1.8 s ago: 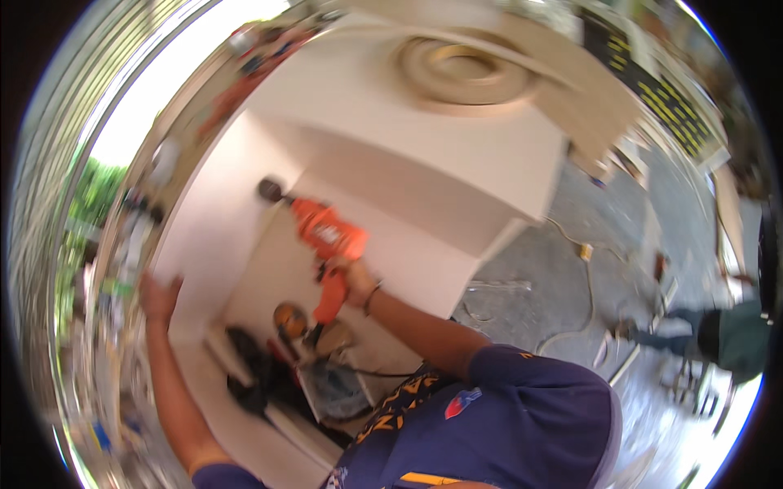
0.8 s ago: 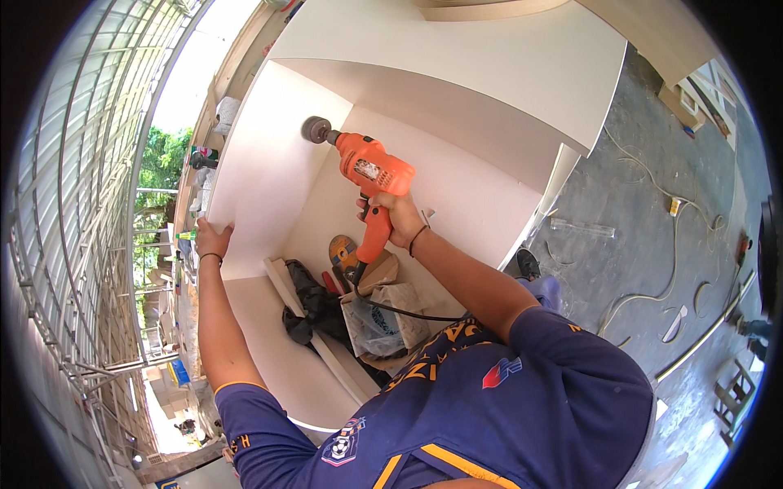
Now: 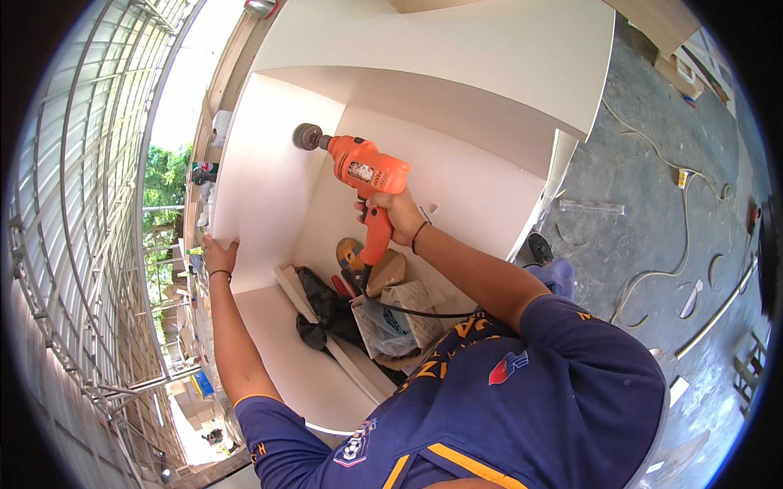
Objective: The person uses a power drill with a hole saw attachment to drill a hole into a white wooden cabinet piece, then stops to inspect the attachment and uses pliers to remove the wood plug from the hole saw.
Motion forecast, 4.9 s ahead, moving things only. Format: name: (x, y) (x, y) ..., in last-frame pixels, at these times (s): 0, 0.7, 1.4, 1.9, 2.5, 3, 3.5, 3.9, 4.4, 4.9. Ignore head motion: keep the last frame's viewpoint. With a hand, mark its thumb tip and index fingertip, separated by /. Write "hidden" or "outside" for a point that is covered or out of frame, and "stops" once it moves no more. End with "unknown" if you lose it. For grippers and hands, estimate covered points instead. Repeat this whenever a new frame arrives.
left hand: (236, 241)/(208, 234) (241, 239)/(215, 234) (241, 239)/(214, 233) (240, 237)/(213, 234) (248, 187)/(225, 203) (247, 186)/(227, 207) (247, 186)/(226, 204) (247, 185)/(228, 205) (364, 148)/(369, 160) (363, 150)/(370, 158)
right hand: (369, 203)/(368, 178) (375, 201)/(369, 182) (375, 197)/(370, 183) (383, 171)/(372, 177) (373, 186)/(368, 182) (374, 188)/(370, 183) (374, 187)/(372, 183) (376, 188)/(373, 183) stops

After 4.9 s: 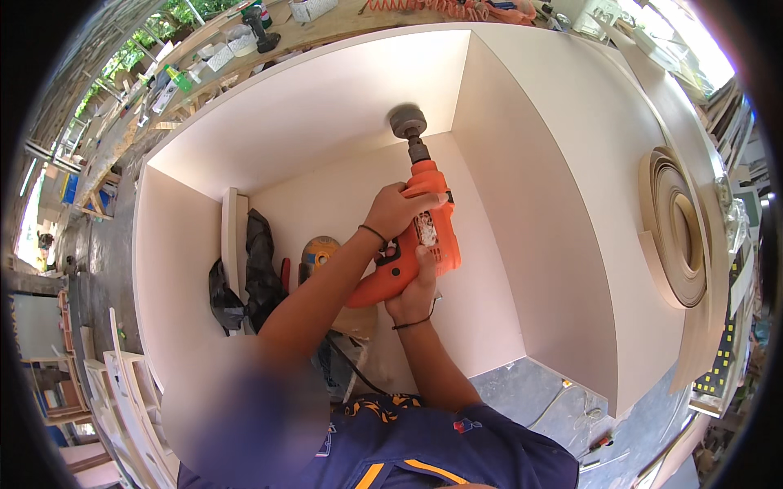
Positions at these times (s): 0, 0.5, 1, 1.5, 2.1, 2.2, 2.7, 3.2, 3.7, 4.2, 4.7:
orange power drill with hole saw: (428, 220) (424, 220) (415, 212) (396, 204) (401, 207) (404, 205) (423, 224) (427, 224) (430, 216) (434, 221) (434, 221)
left hand: (441, 200)/(428, 202) (439, 194)/(425, 197) (424, 186)/(416, 186) (402, 163)/(397, 173) (404, 172)/(405, 177) (402, 172)/(401, 178) (432, 193)/(422, 197) (436, 190)/(429, 195) stops
right hand: (422, 248)/(408, 230) (416, 245)/(408, 227) (406, 238)/(403, 227) (395, 224)/(405, 211) (396, 229)/(399, 221) (397, 230)/(396, 224) (416, 251)/(407, 234) (413, 249)/(412, 229) (423, 242)/(414, 224) stops

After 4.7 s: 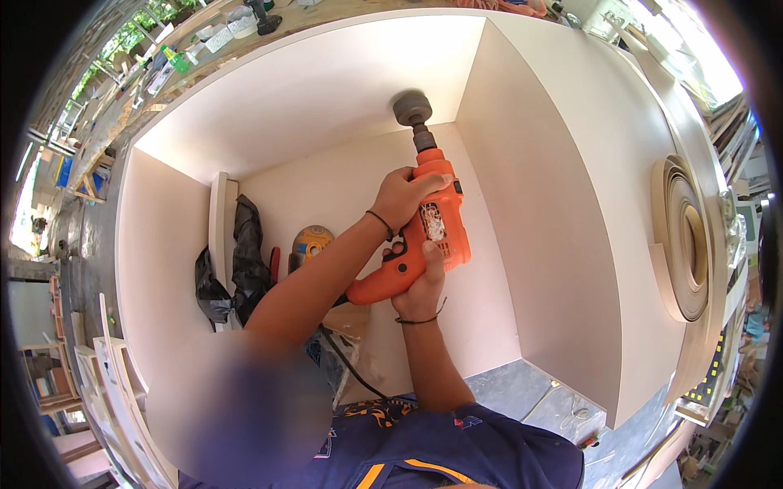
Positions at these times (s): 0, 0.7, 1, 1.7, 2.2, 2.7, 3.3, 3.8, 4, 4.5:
orange power drill with hole saw: (437, 215) (436, 214) (436, 214) (435, 213) (434, 206) (431, 206) (421, 203) stops
left hand: (443, 179)/(436, 186) (443, 178)/(435, 184) (443, 179)/(434, 185) (443, 177)/(435, 185) (442, 172)/(438, 180) (439, 167)/(433, 176) (438, 163)/(429, 166) (430, 157)/(429, 162) stops
right hand: (429, 242)/(416, 224) (425, 242)/(417, 223) (425, 242)/(418, 225) (422, 242)/(417, 224) (424, 238)/(417, 218) (445, 233)/(415, 209) (424, 228)/(413, 209) stops

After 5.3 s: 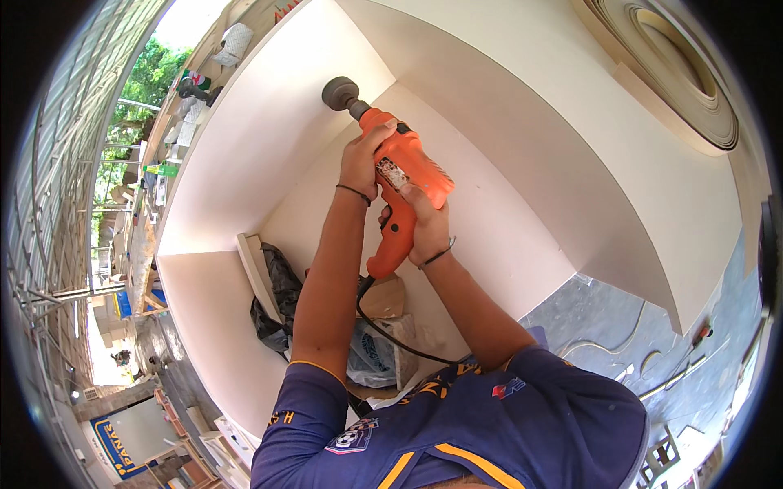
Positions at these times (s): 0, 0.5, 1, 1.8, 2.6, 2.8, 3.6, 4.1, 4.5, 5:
right hand: (407, 187)/(402, 175) (408, 187)/(403, 175) (409, 187)/(405, 174) (405, 187)/(404, 179) (413, 184)/(406, 176) (413, 183)/(408, 174) (416, 186)/(404, 175) (414, 188)/(403, 178) (412, 189)/(401, 178) (393, 210)/(391, 185)

